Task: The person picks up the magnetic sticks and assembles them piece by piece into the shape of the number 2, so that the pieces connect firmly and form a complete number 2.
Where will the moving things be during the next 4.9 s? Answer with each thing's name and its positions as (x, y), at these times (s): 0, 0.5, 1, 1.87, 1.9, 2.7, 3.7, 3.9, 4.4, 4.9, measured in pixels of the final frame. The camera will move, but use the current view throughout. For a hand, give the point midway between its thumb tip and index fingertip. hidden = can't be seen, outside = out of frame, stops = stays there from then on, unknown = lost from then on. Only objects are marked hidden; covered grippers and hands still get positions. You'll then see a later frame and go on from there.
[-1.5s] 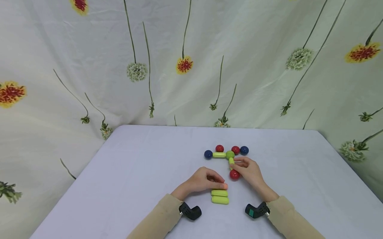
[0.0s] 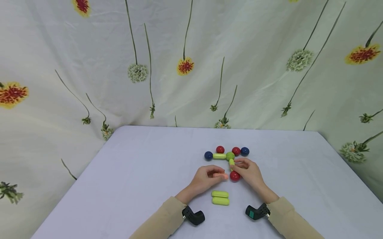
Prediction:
left hand: (217, 173) (217, 173) (218, 173) (217, 173) (217, 173) (217, 173) (214, 167) (213, 165) (210, 155) (209, 146)

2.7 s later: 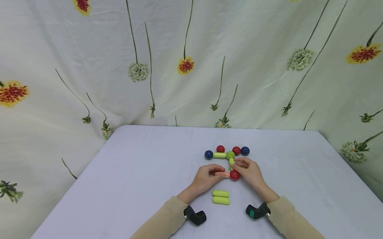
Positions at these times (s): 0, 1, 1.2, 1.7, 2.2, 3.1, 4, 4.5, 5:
left hand: (218, 172) (214, 166) (214, 165) (210, 154) (209, 146) stops

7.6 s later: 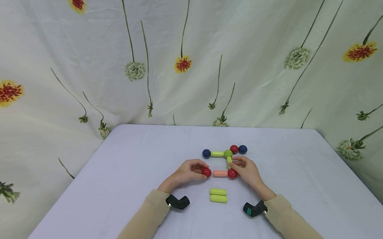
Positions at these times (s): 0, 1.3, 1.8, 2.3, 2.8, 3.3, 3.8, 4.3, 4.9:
right hand: (223, 161) (223, 161) (223, 161) (224, 160) (224, 157) (218, 162) (211, 171) (208, 179) (206, 188)

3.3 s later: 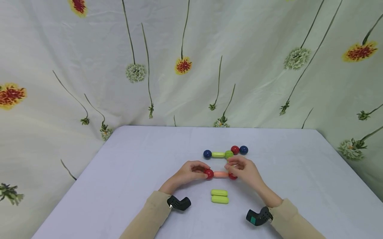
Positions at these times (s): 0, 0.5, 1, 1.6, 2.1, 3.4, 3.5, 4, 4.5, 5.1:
lime green magnetic stick: (219, 193) (219, 193) (219, 193) (218, 193) (217, 195) (215, 191) (214, 190) (213, 190) (212, 188) (211, 187)
right hand: (219, 163) (212, 172) (209, 180) (207, 188) (206, 192) (204, 185) (204, 185) (204, 183) stops

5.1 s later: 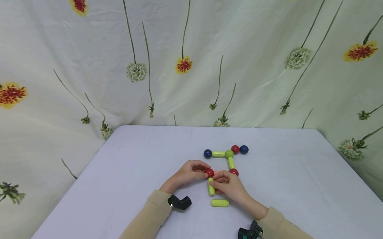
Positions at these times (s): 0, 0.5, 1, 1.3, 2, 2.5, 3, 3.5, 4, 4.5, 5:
right hand: (204, 180) (203, 180) (203, 180) (202, 181) (202, 182) (202, 182) (207, 175) (225, 155) (235, 148) stops

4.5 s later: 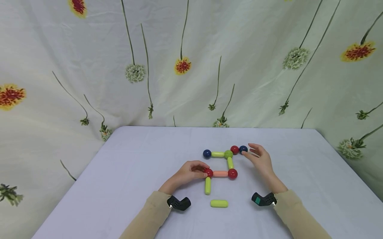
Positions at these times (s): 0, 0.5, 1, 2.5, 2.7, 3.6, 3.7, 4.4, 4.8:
blue magnetic ball: (244, 150) (244, 150) (243, 150) (244, 155) (245, 155) (242, 154) (241, 154) (235, 159) (231, 163)
right hand: (238, 147) (237, 148) (234, 150) (238, 152) (237, 152) (235, 151) (233, 151) (226, 156) (222, 160)

